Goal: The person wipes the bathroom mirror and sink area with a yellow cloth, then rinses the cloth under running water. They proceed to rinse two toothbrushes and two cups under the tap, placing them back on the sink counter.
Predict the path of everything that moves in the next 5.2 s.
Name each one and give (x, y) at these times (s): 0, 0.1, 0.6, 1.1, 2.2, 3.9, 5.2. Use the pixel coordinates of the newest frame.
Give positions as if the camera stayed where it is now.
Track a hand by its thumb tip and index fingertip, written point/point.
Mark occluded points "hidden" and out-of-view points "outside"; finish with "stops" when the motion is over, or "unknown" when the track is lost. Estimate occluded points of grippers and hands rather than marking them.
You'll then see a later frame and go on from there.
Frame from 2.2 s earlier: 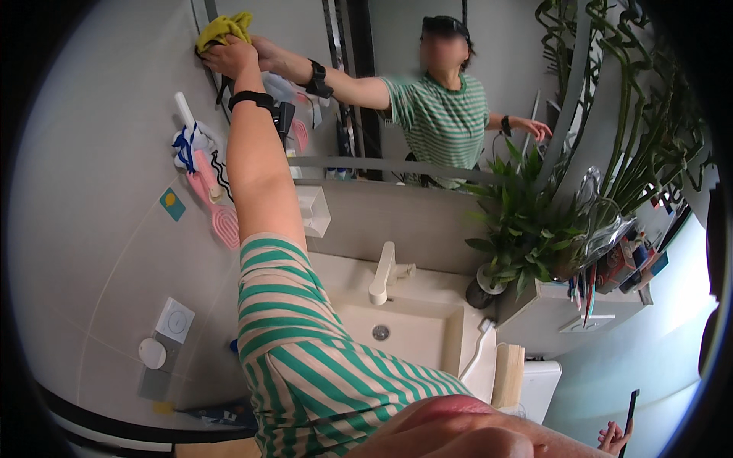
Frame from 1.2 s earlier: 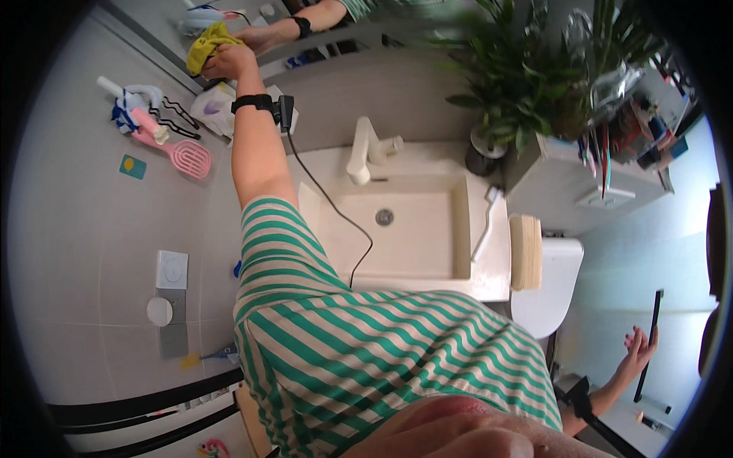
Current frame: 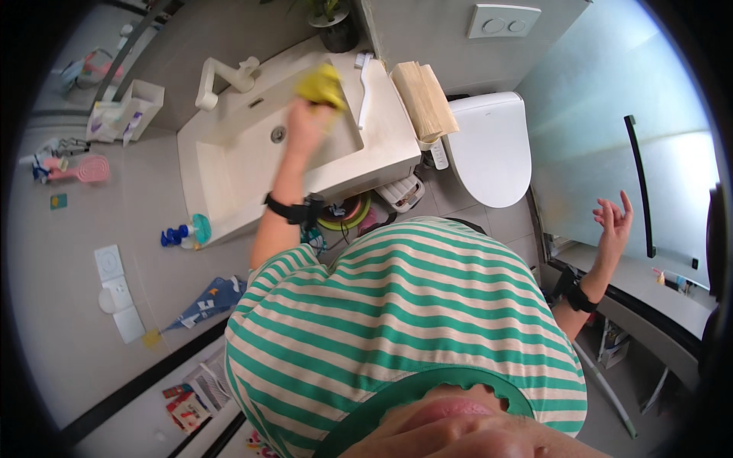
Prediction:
yellow cloth with dark trim: (321, 86) (382, 125) (375, 164) (308, 73) (396, 146) (300, 201) (223, 131)
white scrub brush: (364, 89) (364, 89) (366, 75) (388, 102) (393, 102) (433, 137) (402, 81)
left hand: (325, 106)/(319, 90) (373, 140)/(367, 122) (368, 175)/(355, 156) (306, 80)/(297, 72) (391, 157)/(388, 147) (295, 210)/(295, 209) (217, 135)/(212, 129)
right hand: (607, 201)/(619, 190) (590, 179)/(601, 163) (357, 106)/(379, 90) (414, 129)/(421, 118) (414, 128)/(420, 119) (453, 159)/(458, 149) (418, 113)/(425, 90)

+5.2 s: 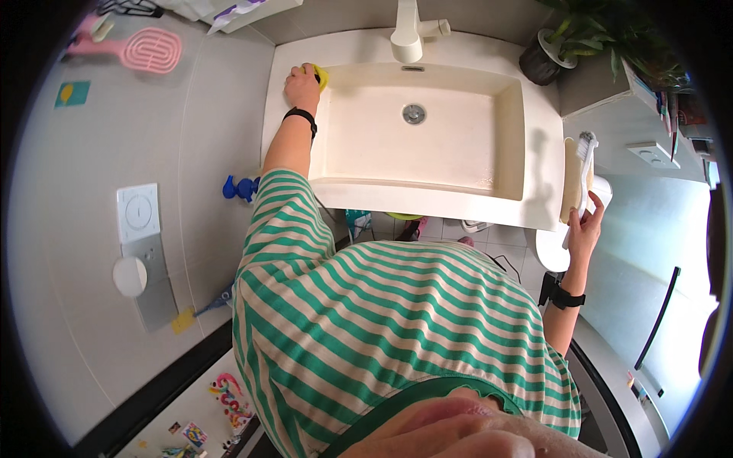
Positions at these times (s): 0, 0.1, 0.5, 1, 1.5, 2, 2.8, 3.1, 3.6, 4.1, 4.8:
yellow cloth with dark trim: (320, 77) (322, 73) (341, 57) (465, 75) (374, 128) (293, 186) (289, 209) (297, 183) (309, 178) (302, 186) (285, 176)
white scrub brush: (584, 177) (587, 174) (591, 154) (599, 154) (554, 160) (557, 169) (569, 214) (573, 234) stops
cream pull-out faucet head: (405, 44) (405, 44) (405, 44) (405, 44) (405, 44) (405, 44) (405, 44) (441, 49) (443, 61) (500, 127) (454, 139)
cream faucet handle: (436, 27) (436, 27) (436, 27) (436, 27) (436, 27) (452, 28) (478, 29) hidden hidden hidden hidden
left hand: (310, 78)/(305, 68) (310, 75)/(307, 68) (343, 59)/(334, 48) (457, 75)/(453, 67) (358, 118)/(372, 110) (271, 183)/(284, 165) (272, 208)/(279, 188) (278, 182)/(286, 165) (287, 176)/(295, 158) (282, 183)/(290, 163) (262, 176)/(272, 150)
right hand: (575, 210)/(591, 193) (577, 209)/(592, 192) (584, 191)/(598, 174) (590, 193)/(605, 176) (547, 186)/(557, 177) (546, 144)/(564, 136) (478, 41)/(484, 26) (429, 55)/(423, 53) (427, 28)/(456, 31) (490, 74)/(503, 82) (495, 104)/(489, 138)

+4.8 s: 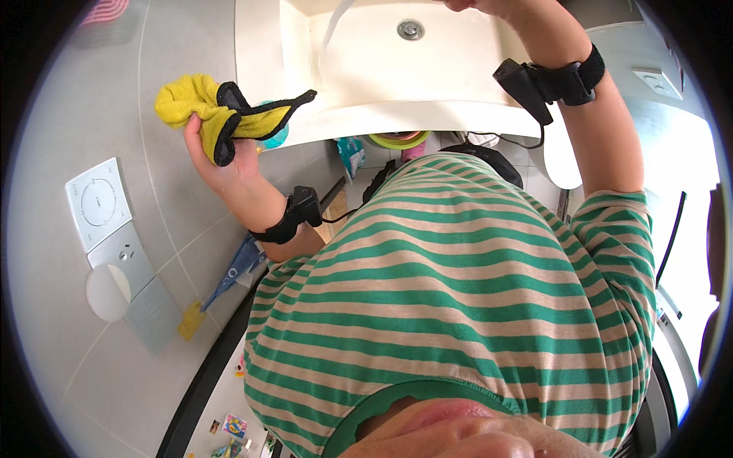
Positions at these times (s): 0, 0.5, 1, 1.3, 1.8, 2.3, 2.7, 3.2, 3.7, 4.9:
yellow cloth with dark trim: (214, 111) (218, 104) (221, 109) (224, 103) (234, 99) (235, 100) (233, 108) (232, 104) (235, 103) (247, 89)
cream pull-out faucet head: outside (338, 8) outside outside outside outside outside (577, 6) (556, 2) outside
left hand: (188, 119)/(195, 93) (190, 113)/(202, 88) (195, 117)/(205, 96) (196, 110)/(207, 85) (209, 109)/(217, 88) (211, 108)/(221, 88) (209, 116)/(219, 95) (208, 111)/(219, 90) (207, 110)/(217, 92) (219, 94)/(229, 74)
right hand: outside outside/(351, 13) outside/(346, 1) outside outside outside outside outside outside outside

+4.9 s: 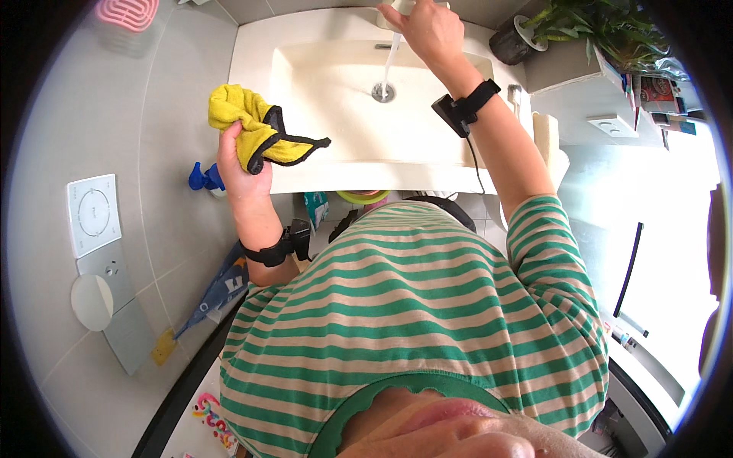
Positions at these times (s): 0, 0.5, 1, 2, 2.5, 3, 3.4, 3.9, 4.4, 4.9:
yellow cloth with dark trim: (254, 126) (324, 106) (445, 134) (496, 143) (530, 173) (561, 223) (557, 225) (511, 179) (507, 188) (533, 213)
teal soap bottle with blue pump: hidden (240, 176) (240, 176) (241, 173) (299, 146) (475, 35) (473, 34) (494, 45) stops
amber soap bottle with blue pump: (211, 184) (211, 184) (211, 184) (211, 184) (211, 184) (211, 184) (211, 184) (237, 175) (269, 164) (472, 54)
left hand: (230, 124)/(240, 107) (313, 96)/(313, 89) (298, 164)/(271, 143) (228, 169)/(198, 169) (293, 124)/(277, 109) (483, 16)/(469, 1) (487, 10)/outside (229, 143)/(193, 150) (261, 147)/(257, 131) (465, 34)/(480, 32)
right hand: (385, 8)/(418, 4) (420, 66)/(441, 50) (453, 143)/(454, 108) (499, 154)/(511, 122) (529, 183)/(547, 157) (559, 235)/(578, 214) (555, 235)/(574, 214) (518, 186)/(529, 149) (509, 200)/(524, 165) (529, 225)/(551, 200)

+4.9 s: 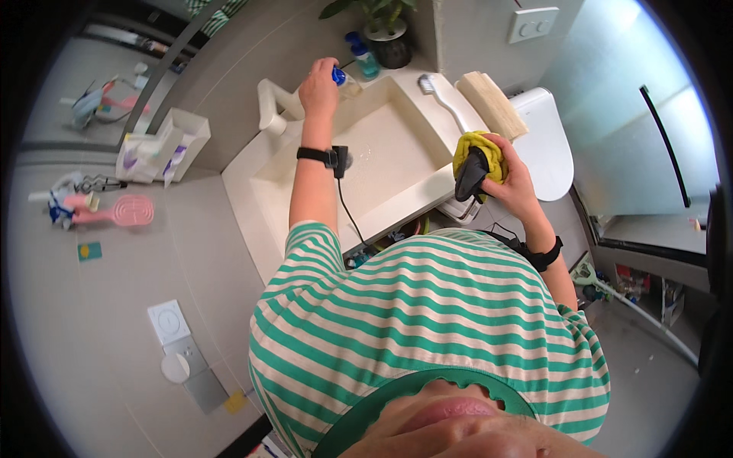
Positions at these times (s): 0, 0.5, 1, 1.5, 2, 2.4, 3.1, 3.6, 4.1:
yellow cloth with dark trim: (478, 164) (487, 152) (443, 130) (416, 79) (400, 133) (477, 145) (461, 132) stops
amber soap bottle with blue pump: (347, 84) (347, 70) (341, 66) stops
left hand: (328, 77)/(335, 64) (344, 56)/(329, 38) (362, 160)/(350, 141) (313, 240)/(302, 230) (315, 214)/(309, 203) (341, 197)/(338, 183) (328, 217)/(322, 205) (401, 204)/(404, 191) (566, 236)/(573, 225)
right hand: (481, 177)/(483, 138) (492, 162)/(493, 129) (449, 134)/(441, 103) (406, 66)/(413, 61) (408, 130)/(388, 116) (483, 152)/(479, 124) (459, 152)/(454, 123) (559, 191)/(573, 181) (665, 309)/(672, 314)

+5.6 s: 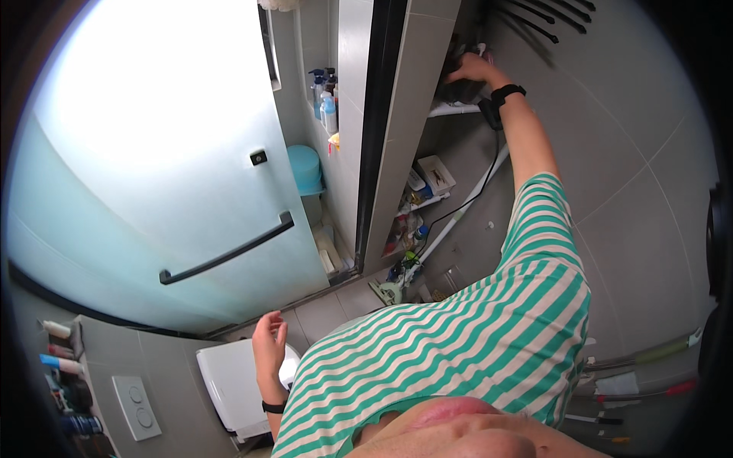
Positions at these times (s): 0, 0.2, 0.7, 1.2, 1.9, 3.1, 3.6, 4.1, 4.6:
translucent grey cup: hidden (496, 100) (412, 410) outside outside outside outside outside outside
pink toothbrush with white head: hidden (513, 63) (430, 239) outside hidden hidden outside stops
grey cup with blue toothbrush: (458, 82) (472, 95) (415, 299) outside outside stops
pink cup with toothpaste and black toothbrush: (482, 53) (486, 73) (392, 305) outside hidden hidden hidden hidden hidden
left hand: (283, 325)/(278, 316) (297, 352)/(289, 341) outside/(324, 457) outside outside outside outside outside outside
right hand: (448, 82)/(462, 75) (478, 96)/(494, 90) (435, 302)/(434, 282) outside outside unknown

